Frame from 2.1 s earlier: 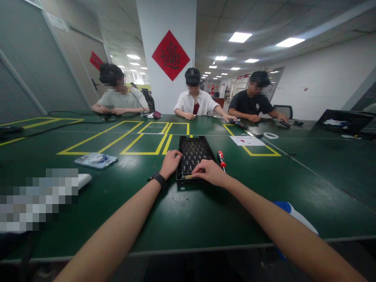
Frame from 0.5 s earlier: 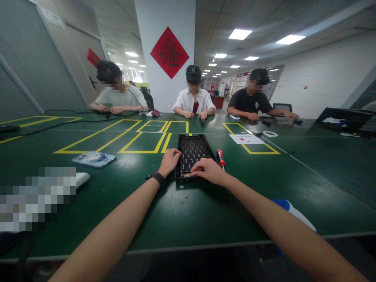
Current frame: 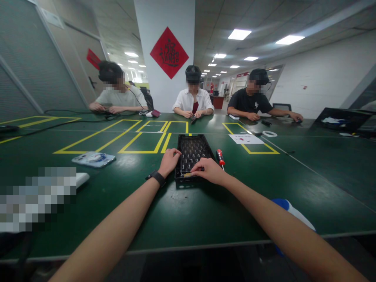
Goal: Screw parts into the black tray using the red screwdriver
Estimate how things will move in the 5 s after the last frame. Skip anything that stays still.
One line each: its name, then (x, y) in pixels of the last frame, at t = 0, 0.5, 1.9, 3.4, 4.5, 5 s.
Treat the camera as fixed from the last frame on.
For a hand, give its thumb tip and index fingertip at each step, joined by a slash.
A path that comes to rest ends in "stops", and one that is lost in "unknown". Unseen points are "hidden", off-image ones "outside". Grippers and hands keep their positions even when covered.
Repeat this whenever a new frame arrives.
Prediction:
red and black screwdriver: (222, 160) (222, 160) (222, 160) (222, 160) (221, 160) (234, 147)
right hand: (193, 174)/(192, 173) (193, 174)/(192, 173) (193, 174)/(192, 174) (193, 174)/(192, 173) (218, 156)/(223, 154) (234, 141)/(230, 146)

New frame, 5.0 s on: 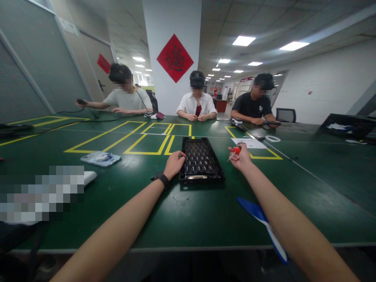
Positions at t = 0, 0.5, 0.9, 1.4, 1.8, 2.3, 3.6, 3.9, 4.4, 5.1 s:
red and black screwdriver: (236, 151) (220, 147) (215, 148) (221, 146) (221, 146) (220, 148) (215, 149) stops
left hand: (183, 158)/(185, 157) (183, 158)/(187, 158) (184, 158)/(187, 159) (192, 162)/(193, 156) (193, 160)/(193, 156) (193, 159)/(192, 159) (187, 152)/(192, 170) (189, 152)/(188, 171) (192, 154)/(191, 174) (191, 155)/(190, 175)
right hand: (237, 145)/(232, 150) (214, 147)/(215, 147) (209, 151)/(210, 149) (217, 146)/(217, 146) (216, 147)/(216, 146) (216, 147)/(216, 146) (211, 151)/(210, 151) (208, 154)/(207, 153) (207, 154)/(206, 153) (210, 152)/(209, 151)

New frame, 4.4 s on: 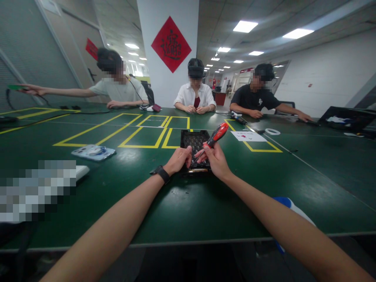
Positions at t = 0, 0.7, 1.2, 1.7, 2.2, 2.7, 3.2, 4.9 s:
left hand: (191, 147)/(190, 168) (190, 148)/(189, 169) (182, 149)/(180, 145) (191, 152)/(191, 157) (195, 156)/(195, 159) (196, 157)/(196, 158) (195, 157)/(194, 160) unknown
right hand: (207, 147)/(206, 146) (211, 144)/(209, 144) (210, 130)/(206, 138) (208, 139)/(204, 139) (209, 138)/(201, 136) (210, 140)/(203, 137) (206, 143)/(201, 140) (216, 140)/(211, 138)

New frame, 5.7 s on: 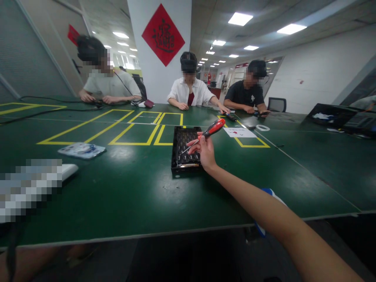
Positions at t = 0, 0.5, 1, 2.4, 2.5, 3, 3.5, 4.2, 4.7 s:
red and black screwdriver: (206, 135) (206, 134) (201, 135) (199, 135) stops
right hand: (205, 136)/(201, 136) (201, 137)/(199, 138) (199, 139)/(195, 139) (198, 138)/(192, 138) (198, 138)/(192, 138) (197, 139)/(193, 138) (198, 139)/(193, 137) (197, 139)/(192, 138) (196, 140)/(192, 137)

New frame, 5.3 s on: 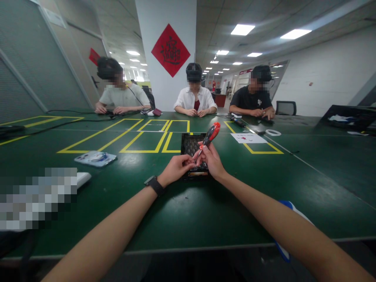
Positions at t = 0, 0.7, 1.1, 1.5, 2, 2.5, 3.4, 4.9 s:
red and black screwdriver: (207, 141) (208, 140) (206, 140) (206, 139) (208, 142) (205, 141) (211, 145) (217, 143)
left hand: (196, 165)/(195, 166) (197, 165)/(196, 165) (196, 164)/(197, 165) (197, 166)/(196, 165) (196, 165)/(195, 166) (196, 165)/(196, 167) (183, 153)/(183, 155) (187, 156)/(189, 155)
right hand: (205, 147)/(201, 145) (207, 146)/(202, 144) (207, 146)/(203, 144) (207, 145)/(202, 144) (206, 146)/(201, 144) (206, 147)/(200, 144) (203, 147)/(203, 144) (213, 144)/(211, 143)

